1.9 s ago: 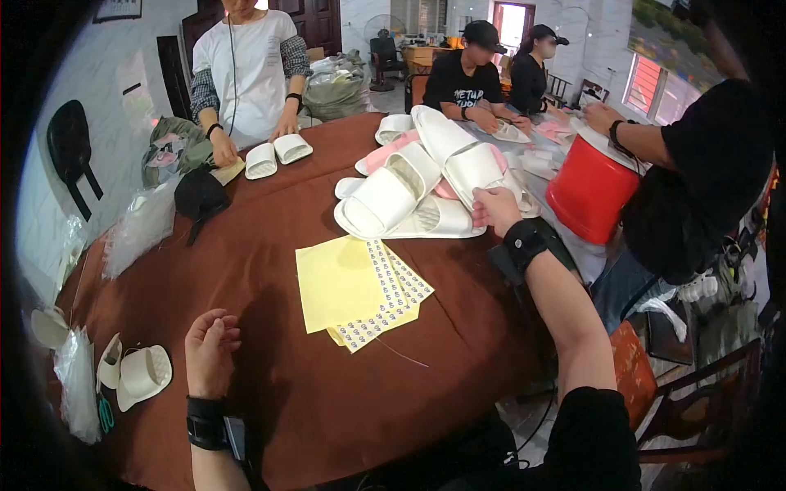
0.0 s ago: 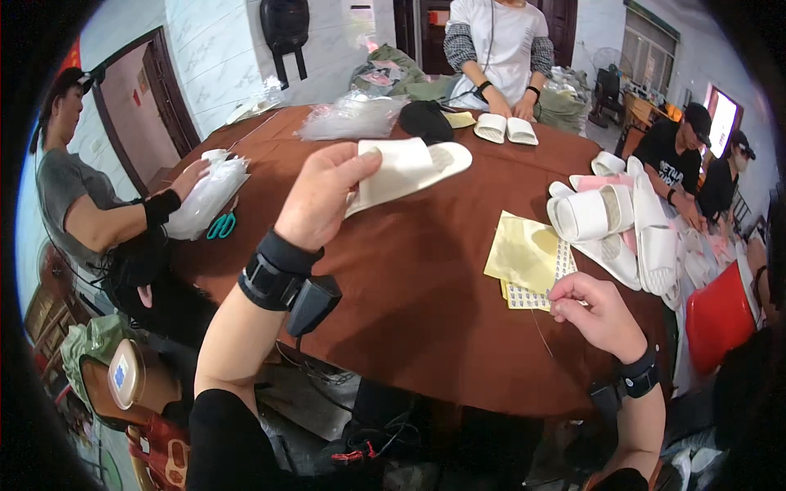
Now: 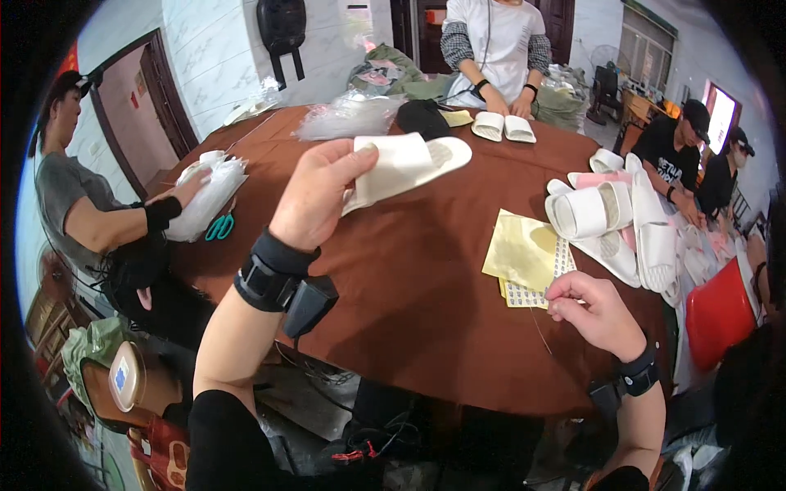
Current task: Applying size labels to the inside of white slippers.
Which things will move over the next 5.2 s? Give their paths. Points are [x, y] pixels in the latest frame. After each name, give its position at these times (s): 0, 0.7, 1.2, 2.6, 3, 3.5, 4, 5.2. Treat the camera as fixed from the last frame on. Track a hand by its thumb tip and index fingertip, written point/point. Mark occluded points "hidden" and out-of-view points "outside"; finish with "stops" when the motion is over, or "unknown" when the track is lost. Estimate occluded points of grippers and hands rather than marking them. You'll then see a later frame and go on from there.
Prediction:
white slipper: [403, 167] [453, 264] [416, 330] [466, 217] [484, 225] [477, 213] [423, 241] [413, 256]
white slipper: [432, 258] [432, 258] [432, 258] [432, 258] [434, 260] [433, 263] [415, 314] [469, 237]
left hand: [372, 148]/[388, 151] [421, 248]/[421, 246] [402, 332]/[401, 323] [376, 194]/[375, 176] [421, 255]/[421, 246] [419, 257]/[418, 254] [409, 283]/[410, 252] [437, 240]/[444, 236]
right hand: [557, 304]/[554, 299] [548, 315]/[544, 308] [528, 319]/[526, 311] [525, 242]/[516, 232] [524, 247]/[512, 251] [524, 229]/[518, 237] [475, 243]/[468, 255] [503, 244]/[494, 235]

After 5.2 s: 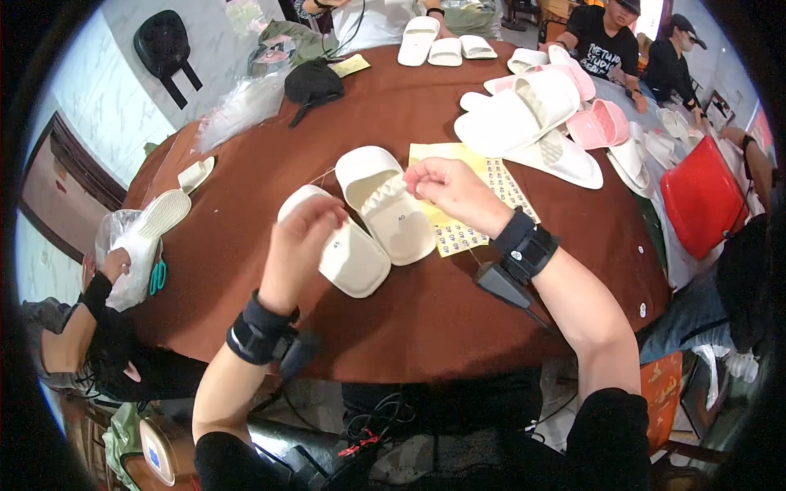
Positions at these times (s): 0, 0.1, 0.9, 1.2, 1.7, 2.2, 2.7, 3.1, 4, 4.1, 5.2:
left hand: [330, 213]/[340, 204] [372, 265]/[375, 250] [417, 305]/[426, 272] [417, 308]/[426, 275] [424, 310]/[432, 271] [432, 311]/[435, 275] [431, 315]/[433, 284] [430, 313]/[431, 284] [429, 315]/[430, 289] [430, 317]/[429, 291] [427, 315]/[431, 283]
right hand: [416, 186]/[404, 179] [414, 199]/[400, 193] [421, 213]/[406, 205] [421, 213]/[404, 206] [388, 230]/[372, 223] [355, 252]/[338, 247] [353, 245]/[337, 240] [352, 250]/[337, 246] [352, 244]/[330, 241] [351, 243]/[330, 239] [349, 238]/[334, 233]

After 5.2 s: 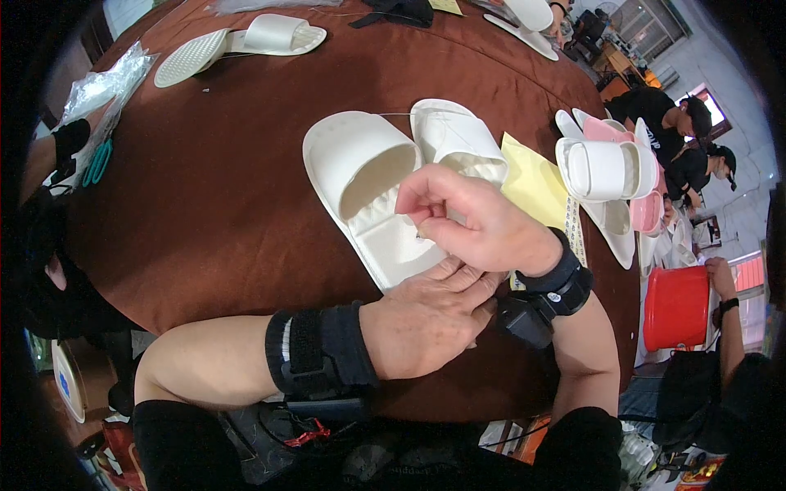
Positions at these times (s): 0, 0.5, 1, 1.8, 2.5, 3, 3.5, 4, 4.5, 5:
right hand: [421, 222]/[403, 206] [417, 232]/[403, 217] [417, 222]/[406, 201] [414, 235]/[405, 205] [422, 239]/[410, 209] [414, 227]/[409, 206] [407, 226]/[408, 203] [413, 221]/[411, 205] [410, 225]/[407, 211] [411, 236]/[407, 211]

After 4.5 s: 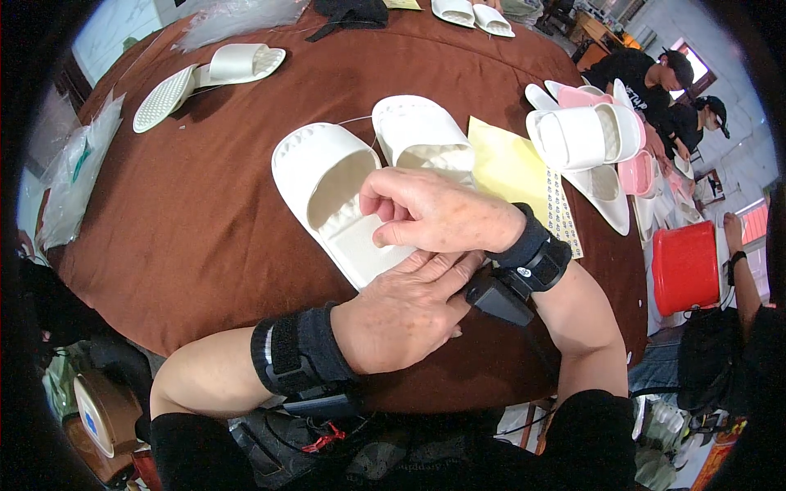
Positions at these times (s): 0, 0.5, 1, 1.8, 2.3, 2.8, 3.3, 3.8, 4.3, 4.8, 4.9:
left hand: [451, 333]/[463, 302] [453, 332]/[461, 304] [452, 332]/[462, 302] [454, 326]/[462, 301] [439, 260]/[453, 251] [428, 184]/[436, 182] [384, 156]/[399, 161] [378, 155]/[397, 162] [215, 100]/[227, 98] [200, 96]/[214, 104] [192, 97]/[207, 102]
right hand: [382, 223]/[377, 210] [385, 234]/[377, 210] [386, 227]/[376, 206] [387, 216]/[369, 198] [405, 165]/[387, 136] [456, 229]/[437, 198] [448, 294]/[431, 254] [446, 307]/[426, 267] [439, 299]/[424, 258] [407, 291]/[400, 261] [400, 290]/[393, 261]

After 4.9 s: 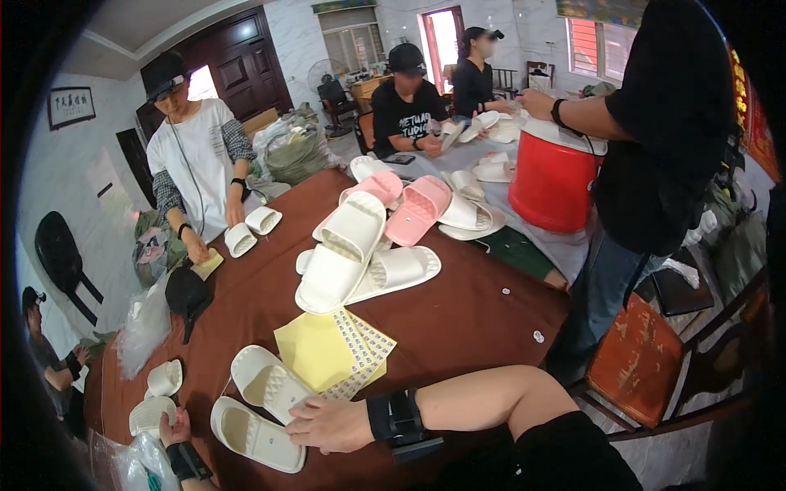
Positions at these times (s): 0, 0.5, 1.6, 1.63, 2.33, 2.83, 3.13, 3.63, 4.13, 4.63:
white slipper: [152, 416] [156, 395] [97, 391] [92, 399] [103, 445] [133, 423] [140, 419] [150, 466] [175, 489] [187, 486]
white slipper: [165, 378] [165, 378] [199, 420] [198, 429] [216, 483] [241, 476] [246, 480] outside stops
left hand: [161, 406]/[172, 404] [147, 399]/[153, 399] unknown
right hand: [327, 450]/[303, 439] [326, 450]/[303, 439] [324, 449]/[305, 439] [325, 449]/[305, 438] [334, 447]/[305, 439] [324, 451]/[300, 441] [327, 449]/[300, 438] [330, 446]/[308, 436] [298, 424]/[270, 403] [282, 427]/[260, 399]

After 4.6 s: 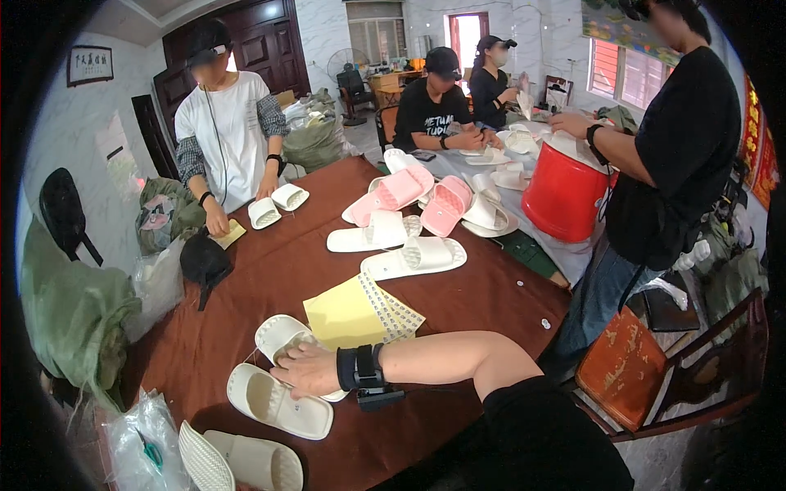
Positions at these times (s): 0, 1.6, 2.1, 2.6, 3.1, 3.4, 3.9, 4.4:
white slipper: [278, 401] [456, 205] [466, 234] stops
white slipper: [289, 346] [428, 218] [427, 220] [415, 230] stops
white slipper: [205, 459] [210, 457] [210, 455] [219, 429] [283, 390] [280, 382] [289, 385] [306, 389]
white slipper: [258, 463] [258, 463] [258, 463] [258, 463] [216, 379] [232, 366] [227, 353] [228, 366]
left hand: outside outside/[234, 484] [237, 487]/[233, 478] [237, 452]/[241, 445] [265, 395]/[261, 379] [212, 390]/[201, 373] [209, 383]/[215, 384] [224, 405]/[230, 398]
right hand: [299, 398]/[278, 370] [427, 188]/[425, 172] [451, 218]/[445, 190] [370, 351]/[329, 321] [337, 389]/[301, 368] [330, 379]/[310, 359] [332, 354]/[325, 348] [344, 346]/[334, 342]

